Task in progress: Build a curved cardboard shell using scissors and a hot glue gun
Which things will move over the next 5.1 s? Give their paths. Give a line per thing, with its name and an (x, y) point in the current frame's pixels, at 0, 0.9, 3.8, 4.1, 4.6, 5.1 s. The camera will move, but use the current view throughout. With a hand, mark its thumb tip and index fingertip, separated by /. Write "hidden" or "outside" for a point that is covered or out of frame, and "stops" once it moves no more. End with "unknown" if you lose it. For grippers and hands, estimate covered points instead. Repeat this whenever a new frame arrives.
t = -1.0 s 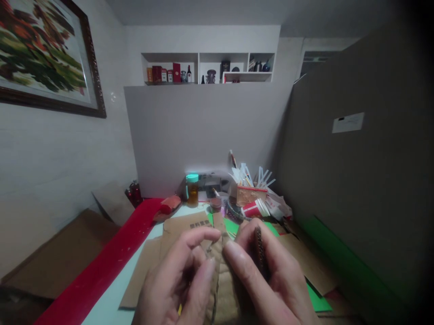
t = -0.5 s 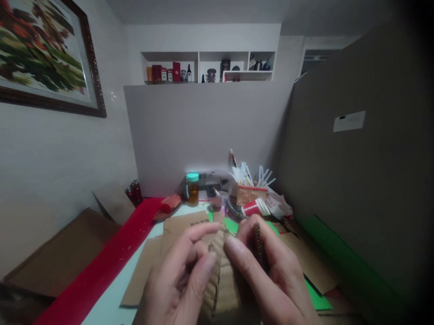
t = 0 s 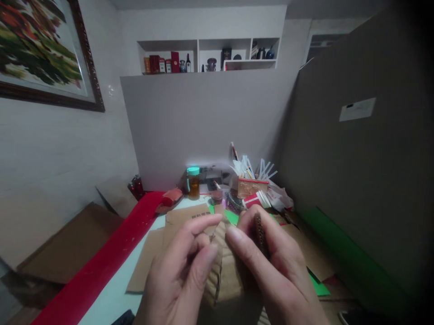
curved brown cardboard shell: (229, 275) (222, 275) (223, 276) (222, 277) (219, 272) (218, 270)
left hand: (214, 236)/(218, 221) (223, 241)/(217, 221) unknown
right hand: (230, 228)/(243, 247) (229, 228)/(237, 249) (231, 231)/(236, 252) (228, 223)/(243, 247) (227, 220)/(237, 239) (219, 223)/(218, 234)

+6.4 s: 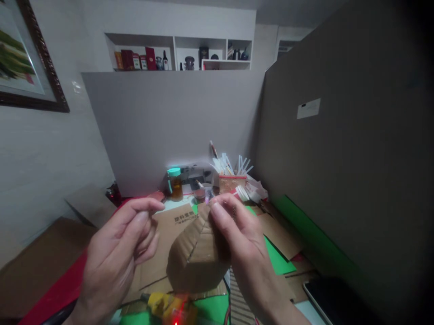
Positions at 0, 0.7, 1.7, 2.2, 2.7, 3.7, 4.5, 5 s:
curved brown cardboard shell: (200, 253) (198, 255) (188, 265) (185, 253) (180, 258) (174, 242) (163, 256) (168, 280)
left hand: (152, 207)/(161, 207) (150, 220)/(139, 259) (149, 212)/(135, 256) (176, 219)/(187, 232) (182, 229)/(183, 236) (172, 221)/(165, 232) (160, 209)/(164, 221) (141, 197)/(143, 215)
right hand: (214, 203)/(210, 221) (208, 210)/(205, 234) (198, 214)/(199, 240) (200, 212)/(195, 229) (189, 223)/(183, 233) (234, 191)/(235, 205) (170, 245)/(177, 228) (176, 250)/(184, 241)

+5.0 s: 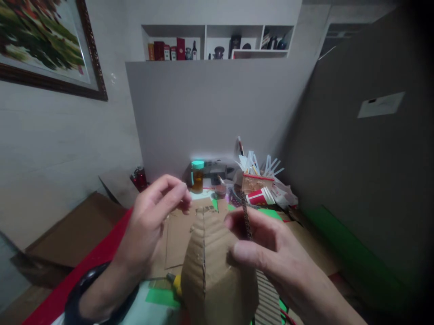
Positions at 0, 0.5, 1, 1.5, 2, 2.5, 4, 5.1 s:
curved brown cardboard shell: (217, 271) (221, 265) (229, 232) (226, 233) (228, 234) (221, 244) (221, 255) (277, 269)
left hand: (187, 184)/(187, 202) (193, 190)/(175, 227) (220, 217)/(223, 220) (219, 230)/(217, 240) (222, 221)/(230, 211) (179, 195)/(179, 188) (183, 189)/(172, 217) (181, 195)/(187, 204)
right hand: (229, 244)/(227, 235) (237, 235)/(235, 229) (240, 226)/(248, 224) (235, 238)/(244, 235) (238, 232)/(243, 230) (241, 223)/(243, 219) (239, 226)/(233, 224) (272, 196)/(257, 205)

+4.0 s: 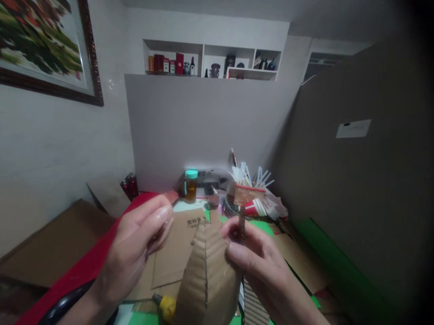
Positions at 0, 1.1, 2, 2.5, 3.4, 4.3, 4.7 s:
curved brown cardboard shell: (209, 275) (263, 290) (392, 303) (294, 314) outside outside outside
left hand: (174, 204)/(161, 234) (172, 211)/(177, 222) (177, 218)/(183, 233) (182, 224)/(181, 244) (165, 218)/(145, 246) unknown
right hand: (228, 245)/(223, 241) (260, 214)/(246, 222) (355, 190)/(307, 201) (277, 201)/(251, 217) (253, 214)/(234, 225) (238, 221)/(206, 242) (230, 234)/(204, 254)

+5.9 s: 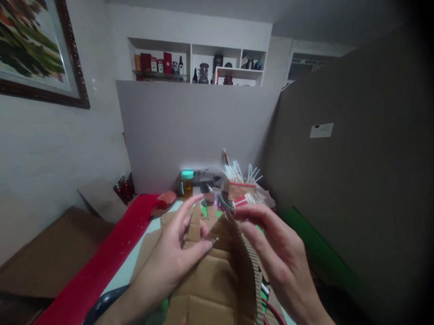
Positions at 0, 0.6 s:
curved brown cardboard shell: (214, 275) (213, 292)
left hand: (214, 238)/(204, 199) (218, 245)/(218, 242)
right hand: (244, 220)/(239, 216) (230, 247)/(222, 252)

